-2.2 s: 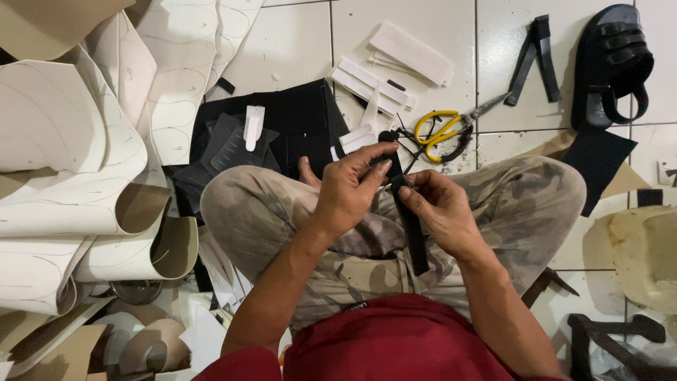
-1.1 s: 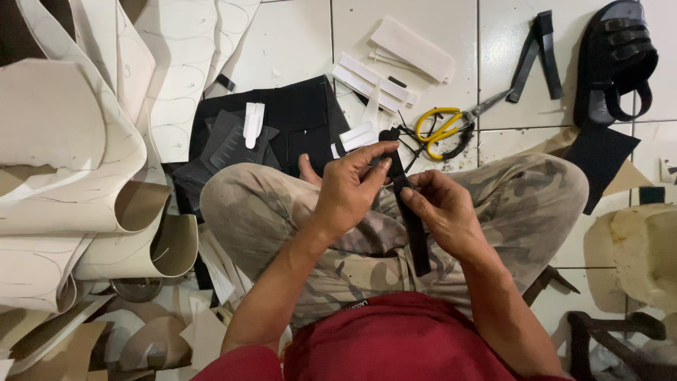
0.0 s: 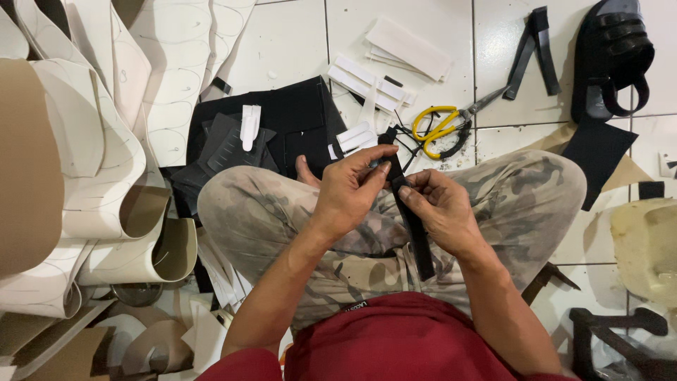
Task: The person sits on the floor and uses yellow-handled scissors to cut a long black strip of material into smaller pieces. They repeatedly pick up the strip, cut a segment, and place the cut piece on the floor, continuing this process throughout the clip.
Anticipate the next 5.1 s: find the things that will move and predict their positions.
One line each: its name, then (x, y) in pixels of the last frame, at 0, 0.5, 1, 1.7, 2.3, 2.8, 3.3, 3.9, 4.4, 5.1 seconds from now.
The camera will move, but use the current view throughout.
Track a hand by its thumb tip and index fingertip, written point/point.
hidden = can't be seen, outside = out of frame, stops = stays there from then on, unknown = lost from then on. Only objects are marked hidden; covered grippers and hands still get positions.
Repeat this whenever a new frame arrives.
black strap with rounded tip: (406, 206) (406, 205) (401, 196) (406, 197) (410, 197) (405, 204) (408, 200) (402, 184) (415, 191) (408, 194)
left hand: (383, 168)/(392, 151) (397, 178)/(394, 148) (395, 177)/(395, 150) (397, 176)/(390, 144) (402, 180)/(405, 161) (405, 183)/(393, 183) (399, 176)/(388, 169) (401, 175)/(394, 159) (419, 194)/(417, 177) (408, 184)/(398, 172)
right hand: (401, 190)/(403, 184) (400, 189)/(402, 184) (402, 184)/(400, 173) (415, 188)/(406, 183) (415, 186)/(409, 182) (416, 190)/(411, 187) (418, 176)/(405, 173) (410, 188)/(405, 181) (423, 170)/(420, 187) (412, 184)/(404, 186)

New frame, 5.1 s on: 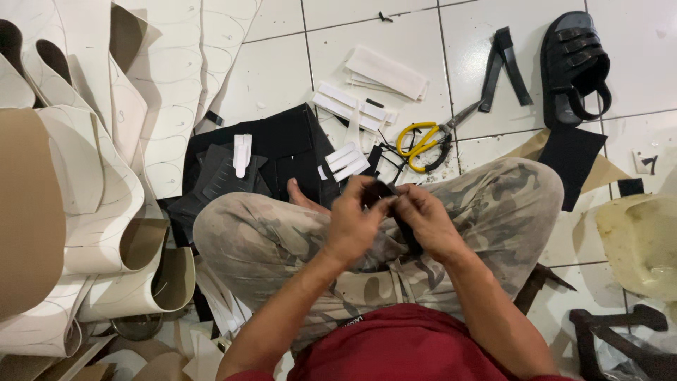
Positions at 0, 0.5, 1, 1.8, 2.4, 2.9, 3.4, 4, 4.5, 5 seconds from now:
black strap with rounded tip: (395, 208) (387, 191) (384, 194) (380, 196) (423, 129) (436, 76) stops
black strap with folded end: (513, 69) (513, 69) (513, 69) (513, 69) (513, 69) (512, 54) (520, 48) (357, 182) (382, 193) (375, 222)
left hand: (390, 199)/(380, 188) (389, 189)/(382, 171) (367, 168)/(365, 166) (376, 175)/(366, 161) (377, 158)/(363, 148) (373, 162)/(369, 156) (375, 163)/(375, 159) (364, 156)/(362, 147) (376, 198)/(381, 175) (378, 218)/(379, 216)
right hand: (395, 198)/(388, 200) (385, 196)/(385, 193) (384, 202)/(382, 202) (377, 205)/(375, 205) (423, 137)/(424, 126) (513, 75)/(527, 69) (510, 71)/(519, 72) (372, 199)/(368, 192) (397, 185)/(393, 195) (388, 200)/(385, 205)

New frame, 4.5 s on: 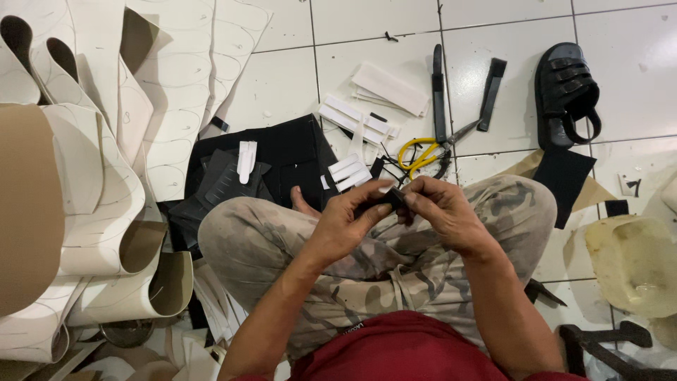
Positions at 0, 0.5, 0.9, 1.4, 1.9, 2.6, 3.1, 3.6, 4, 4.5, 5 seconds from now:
black strap with folded end: (396, 201) (385, 229) (395, 230) (431, 199) (422, 191) (420, 189) (421, 193) (417, 214) (410, 219) (406, 234) (399, 217)
short black rounded tab: hidden hidden hidden (344, 130) (344, 130) (346, 128) (342, 131) (364, 165) (368, 170) (346, 151) (364, 161)
left hand: (388, 206)/(393, 184) (388, 226)/(389, 224) (390, 212)/(390, 210) (336, 128)/(334, 125) (344, 138)/(337, 134) (354, 137)/(340, 128) (345, 118)/(337, 125) (361, 159)/(346, 139) (367, 158)/(360, 154) (340, 144)/(328, 137) (358, 157)/(358, 148)
right hand: (407, 194)/(403, 204) (394, 209)/(391, 214) (400, 211)/(381, 203) (435, 173)/(436, 171) (421, 165)/(422, 165) (418, 163)/(418, 164) (418, 167)/(418, 166) (401, 187)/(400, 180) (395, 185)/(384, 187) (379, 203)/(379, 214) (394, 205)/(393, 194)

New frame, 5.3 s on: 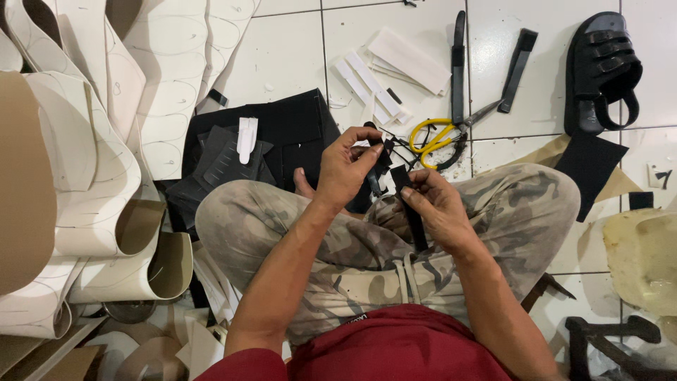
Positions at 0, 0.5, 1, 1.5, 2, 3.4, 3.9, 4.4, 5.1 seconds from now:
yellow-handled scissors: (454, 132) (454, 132) (454, 132) (454, 132) (452, 130) (471, 134) (405, 197) stops
black strap with folded end: (411, 208) (409, 206) (423, 208) (414, 200) (399, 184) (389, 180) (391, 186) (389, 185) (396, 185)
short black rounded tab: (378, 144) (378, 142) (401, 166) (387, 163) (378, 132) (367, 123) stops
left hand: (379, 147)/(377, 133) (377, 147)/(381, 137) (412, 177)/(416, 159) (405, 171)/(398, 164) (392, 153)/(384, 148) (383, 150)/(377, 138) stops
right hand: (406, 190)/(406, 182) (403, 188)/(404, 178) (420, 175)/(409, 168) (419, 178)/(408, 179) (428, 150)/(443, 141) (440, 142)/(463, 141) (390, 210)/(392, 205) (400, 203)/(402, 207) (394, 225)/(401, 210)

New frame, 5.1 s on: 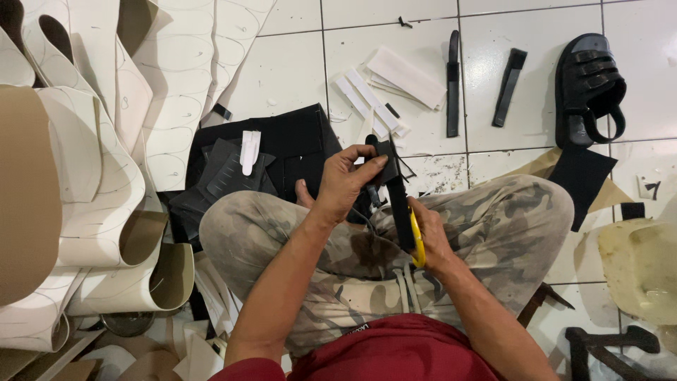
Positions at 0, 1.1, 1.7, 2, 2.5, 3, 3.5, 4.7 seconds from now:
yellow-handled scissors: (408, 210) (481, 176) (466, 153) (413, 213) (410, 222) stops
black strap with folded end: (397, 196) (425, 213) (399, 179) (352, 128) (353, 127) (354, 127) (348, 127) (357, 129)
short black rounded tab: (372, 141) (387, 176) hidden hidden hidden hidden hidden hidden
left hand: (385, 160)/(382, 154) (400, 211)/(403, 184) (399, 205)/(398, 189) (369, 150)/(364, 142) (370, 148)/(367, 139) (368, 148)/(366, 139) (364, 147)/(362, 138) (378, 164)/(372, 141)
right hand: (395, 235)/(401, 221) (444, 214)/(450, 194) (440, 155)/(442, 162) (409, 223)/(402, 229) (411, 228)/(399, 242) (408, 231)/(407, 249) (408, 232)/(412, 252) (403, 237)/(405, 240)

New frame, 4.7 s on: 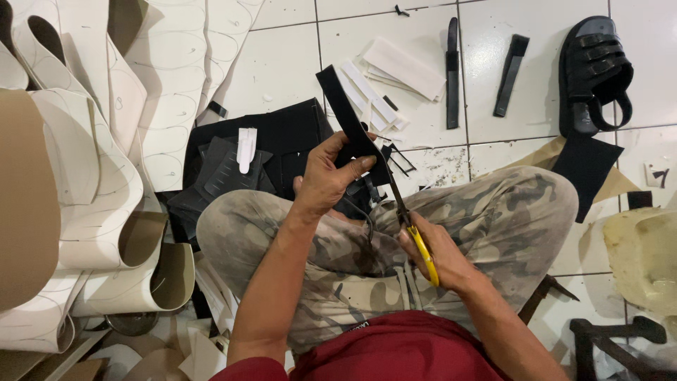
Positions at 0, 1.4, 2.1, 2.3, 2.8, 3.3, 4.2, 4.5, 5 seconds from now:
yellow-handled scissors: (408, 221) (420, 143) stops
black strap with folded end: (351, 125) (399, 194) (410, 209) (414, 209) (406, 217) stops
short black rounded tab: hidden (387, 167) (382, 156) (381, 153) (373, 149) (381, 156) (384, 159) stops
left hand: (374, 160)/(366, 137) (389, 174)/(398, 172) (412, 193)/(423, 188) (383, 176)/(397, 155) (372, 154)/(374, 134) (378, 158)/(385, 141) (380, 161)/(389, 146) (377, 159)/(386, 145) (382, 159)/(392, 144)
right hand: (401, 233)/(403, 236) (418, 149)/(427, 146) (420, 167)/(413, 157) (417, 170)/(413, 169) (395, 194)/(395, 191) (397, 185)/(393, 182) stops

